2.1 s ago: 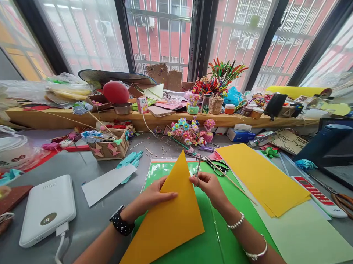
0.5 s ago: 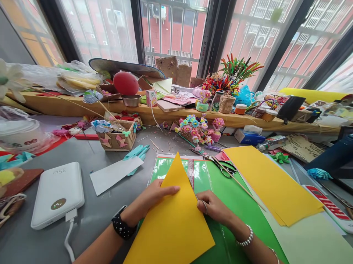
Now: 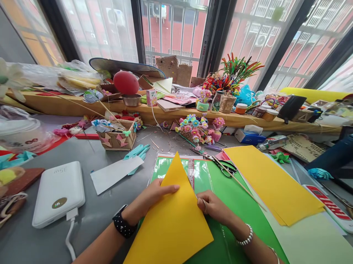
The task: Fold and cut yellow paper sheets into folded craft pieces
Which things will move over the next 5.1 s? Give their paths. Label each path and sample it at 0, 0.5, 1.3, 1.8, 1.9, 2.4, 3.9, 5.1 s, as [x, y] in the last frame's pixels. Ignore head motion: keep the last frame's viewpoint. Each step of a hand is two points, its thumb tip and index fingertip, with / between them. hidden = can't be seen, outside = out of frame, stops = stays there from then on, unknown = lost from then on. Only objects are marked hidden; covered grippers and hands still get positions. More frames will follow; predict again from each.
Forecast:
folded yellow paper triangle: [174, 221] [175, 221] [176, 223] [175, 224] [175, 224] [176, 224] [178, 228] [178, 231]
left hand: [181, 187]/[182, 191] [181, 188]/[182, 191] [181, 191]/[183, 194] [182, 192]/[183, 195] [182, 192]/[183, 195] [182, 193]/[183, 196] [184, 197]/[185, 201] [185, 199]/[185, 201]
right hand: [196, 202]/[206, 209] [197, 203]/[205, 211] [199, 207]/[202, 215] [200, 206]/[200, 215] [200, 206]/[198, 216] [200, 206]/[196, 219] [203, 207]/[198, 218] [204, 207]/[188, 220]

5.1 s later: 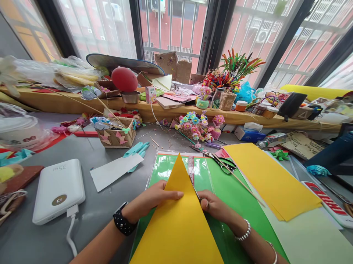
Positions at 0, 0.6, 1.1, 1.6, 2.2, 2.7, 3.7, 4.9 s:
left hand: [184, 195]/[185, 197] [184, 196]/[185, 198] [184, 198]/[186, 199] [184, 199]/[186, 201] [184, 198]/[186, 201] [185, 198]/[187, 201] [186, 183]/[185, 196] [188, 183]/[186, 195]
right hand: [204, 203]/[188, 216] [203, 204]/[194, 216] [204, 207]/[196, 215] [204, 209]/[196, 215] [203, 207]/[192, 217] [204, 204]/[194, 215] [201, 210]/[198, 216] [202, 204]/[184, 217]

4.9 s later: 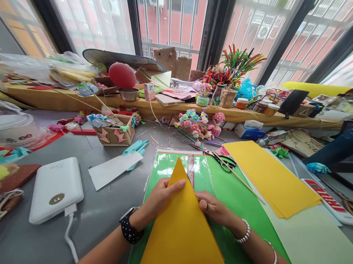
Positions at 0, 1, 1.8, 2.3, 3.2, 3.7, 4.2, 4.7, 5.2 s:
folded yellow paper triangle: [181, 228] [181, 229] [178, 229] [178, 232] [178, 237] [179, 237] [174, 234] stops
small metal scissors: [198, 199] [199, 199] [198, 187] [205, 181] [211, 176] [209, 177] [195, 198] stops
left hand: [188, 181]/[186, 194] [188, 182]/[188, 194] [187, 182]/[188, 196] [195, 193]/[191, 204] [198, 202]/[193, 214] [193, 187]/[186, 200] [185, 183]/[178, 196] stops
right hand: [203, 203]/[183, 215] [203, 202]/[183, 214] [206, 194]/[197, 205] [195, 188]/[192, 186] [198, 181]/[197, 184] [197, 183]/[196, 192] [199, 208]/[198, 218] [198, 208]/[199, 217] [195, 209]/[192, 223]

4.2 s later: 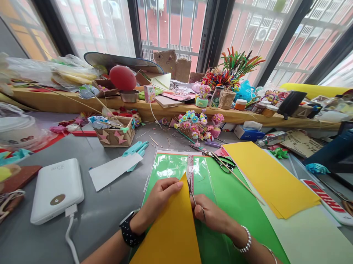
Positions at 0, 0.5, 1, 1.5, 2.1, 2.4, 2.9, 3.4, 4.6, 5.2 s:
right hand: [197, 208]/[196, 218] [196, 208]/[198, 217] [193, 209]/[191, 223] [194, 207]/[188, 223] [196, 207]/[196, 218] [196, 207]/[196, 217] [197, 207]/[196, 217] [195, 206]/[190, 220] [195, 202]/[196, 213] [199, 211]/[201, 219]

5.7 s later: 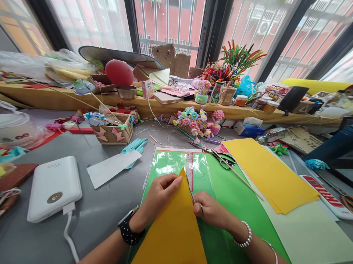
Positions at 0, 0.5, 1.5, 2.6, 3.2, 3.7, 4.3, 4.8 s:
small metal scissors: [193, 198] [193, 198] [192, 198] [192, 197] [194, 189] [193, 197] stops
right hand: [195, 208]/[200, 214] [192, 207]/[199, 212] [193, 205]/[191, 219] [193, 205]/[186, 223] [198, 199]/[199, 209] [196, 205]/[193, 219] [195, 205]/[190, 221] [194, 204]/[189, 220]

